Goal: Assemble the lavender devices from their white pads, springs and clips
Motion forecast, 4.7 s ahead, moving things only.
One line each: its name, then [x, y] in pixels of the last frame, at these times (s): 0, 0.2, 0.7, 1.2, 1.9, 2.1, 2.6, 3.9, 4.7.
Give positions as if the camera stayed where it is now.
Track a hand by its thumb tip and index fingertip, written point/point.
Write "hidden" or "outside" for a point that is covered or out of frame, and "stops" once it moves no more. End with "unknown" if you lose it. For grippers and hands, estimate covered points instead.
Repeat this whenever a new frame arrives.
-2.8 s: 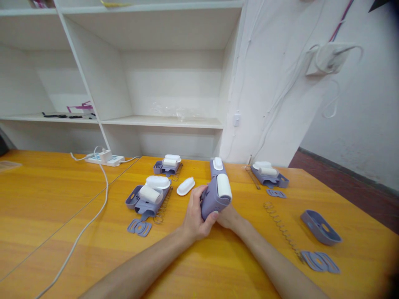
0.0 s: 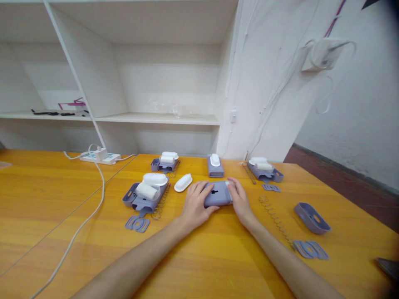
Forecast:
lavender device body with white roller: [218, 194] [218, 195] [219, 196] [220, 191] [217, 196] [213, 198] [213, 200] [213, 202] [213, 198]
white oval brush pad: [183, 183] [183, 183] [183, 183] [187, 178] [198, 179] [201, 180] [208, 190] [210, 193] [211, 189]
left hand: [218, 209]/[216, 185] [219, 211]/[217, 186] [221, 211]/[218, 188] [192, 185]/[191, 175] [193, 180]/[194, 176] [195, 181]/[198, 180] [204, 190]/[208, 183] [202, 192]/[203, 187] [212, 198]/[204, 184]
right hand: [230, 184]/[227, 180] [228, 186]/[226, 180] [224, 190]/[227, 181] [230, 185]/[237, 177] [229, 189]/[233, 187] [225, 192]/[229, 186] [225, 192]/[228, 186] [219, 200]/[216, 187] [222, 195]/[220, 185]

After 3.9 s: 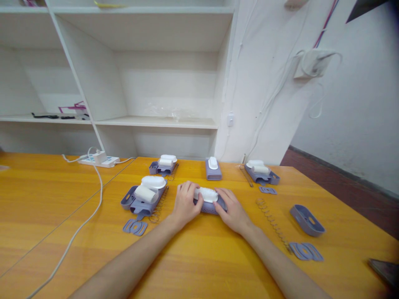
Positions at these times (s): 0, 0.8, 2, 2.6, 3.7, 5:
lavender device body with white roller: [210, 204] [210, 200] [211, 199] [212, 198] [210, 203] [196, 188]
white oval brush pad: [207, 195] [208, 191] [210, 191] [212, 191] [210, 196] [198, 183]
long metal coil spring: [273, 225] [273, 225] [273, 225] [273, 225] [273, 225] [224, 233]
left hand: [200, 195]/[201, 190] [210, 200]/[202, 187] [211, 206]/[201, 190] [210, 206]/[204, 189] [208, 218]/[217, 209] [221, 233]/[220, 211]
right hand: [216, 202]/[214, 190] [219, 198]/[217, 187] [216, 200]/[219, 185] [215, 203]/[222, 181] [220, 193]/[226, 184] [239, 186]/[240, 176]

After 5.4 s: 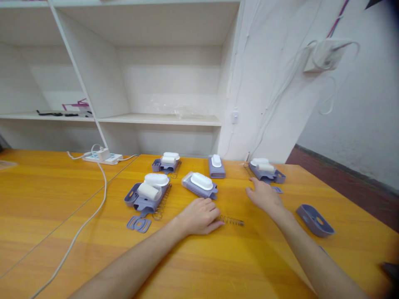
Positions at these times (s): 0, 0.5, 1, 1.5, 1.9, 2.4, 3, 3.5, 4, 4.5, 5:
long metal coil spring: [225, 220] [224, 216] [225, 215] [224, 204] [244, 201] [253, 202] [248, 201] [247, 202] [247, 206] [248, 215] [243, 217]
flat lavender slotted clip: [324, 251] [324, 251] [268, 235] [230, 224] [229, 223] [224, 210] [224, 208] [222, 206] [221, 200] [220, 202] [218, 202]
left hand: [223, 226]/[214, 218] [222, 222]/[213, 216] [222, 220]/[213, 215] [216, 211]/[213, 206] [225, 229]/[222, 218] [226, 224]/[220, 216] [220, 217]/[225, 209] [217, 210]/[223, 203] [217, 207]/[223, 198] [217, 208]/[223, 198] [217, 207]/[220, 197]
right hand: [250, 188]/[250, 181] [248, 198]/[247, 188] [279, 247]/[281, 228] [225, 213]/[225, 200] [245, 193]/[236, 194] [246, 193]/[244, 197] [239, 194]/[236, 196] [239, 195]/[234, 197] [232, 200]/[229, 198] [225, 208]/[223, 203] [224, 209]/[224, 203]

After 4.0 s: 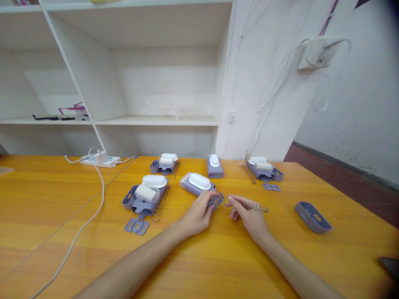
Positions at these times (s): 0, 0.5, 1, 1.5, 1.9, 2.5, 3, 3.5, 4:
long metal coil spring: [245, 205] [246, 214] [240, 216] [240, 219] [238, 222] [241, 215] [243, 218] [240, 214] [241, 211]
flat lavender slotted clip: [216, 200] [216, 202] [214, 202] [215, 204] [214, 206] [217, 207] [216, 206] [218, 208] [219, 209]
right hand: [229, 199]/[227, 197] [222, 208]/[221, 203] [222, 209]/[222, 203] [222, 211]/[218, 202] [221, 213]/[218, 205] [222, 210]/[219, 198] [223, 212]/[220, 205] [222, 210]/[219, 205] [222, 210]/[219, 208]

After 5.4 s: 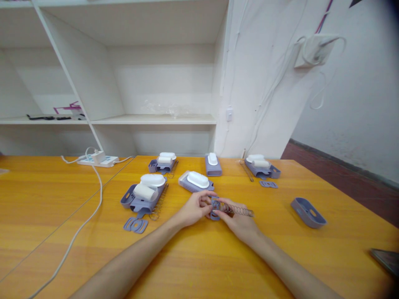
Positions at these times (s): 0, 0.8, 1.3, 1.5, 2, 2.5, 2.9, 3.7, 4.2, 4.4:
long metal coil spring: [236, 210] [225, 199] [225, 210] [224, 213] [218, 218] [216, 190] [220, 188] [217, 193] [214, 198] [215, 200]
flat lavender slotted clip: [214, 208] [214, 205] [214, 208] [214, 206] [215, 208] [215, 200] [213, 199] [217, 204] stops
left hand: [218, 208]/[218, 197] [213, 204]/[214, 192] [214, 207]/[215, 195] [213, 205]/[214, 194] [213, 209]/[215, 195] [211, 200]/[211, 191] [212, 202]/[211, 187] [213, 204]/[214, 191] stops
right hand: [217, 210]/[215, 201] [219, 205]/[220, 209] [219, 207]/[221, 210] [218, 204]/[220, 204] [218, 206]/[220, 207] [221, 201]/[217, 200] [218, 205]/[216, 197] [220, 202]/[219, 206] stops

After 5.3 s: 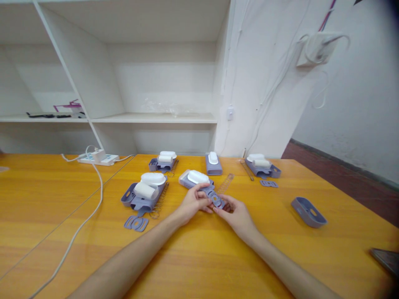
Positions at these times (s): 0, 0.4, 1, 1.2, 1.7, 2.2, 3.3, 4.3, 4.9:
long metal coil spring: [224, 184] [209, 212] [207, 193] [216, 187] [217, 185] [218, 182] [241, 197] [243, 191] [242, 193]
flat lavender slotted clip: [214, 198] [216, 199] [214, 197] [214, 197] [214, 198] [214, 197] [236, 201] [264, 186] [266, 188]
lavender oval end cap: [309, 212] [309, 212] [309, 212] [309, 212] [303, 210] [258, 201] [224, 204] [219, 211] [217, 201]
left hand: [214, 202]/[211, 187] [210, 196]/[212, 190] [209, 195]/[211, 189] [208, 195]/[210, 189] [208, 195]/[210, 189] [208, 194]/[209, 189] [226, 227]/[228, 203] [227, 227]/[226, 201] [220, 216]/[219, 194]
right hand: [214, 207]/[213, 198] [217, 205]/[215, 196] [219, 202]/[218, 193] [233, 193]/[240, 181] [263, 184]/[274, 179] [231, 205]/[229, 193] [244, 188]/[252, 174] [236, 192]/[236, 191] [232, 197]/[233, 194]

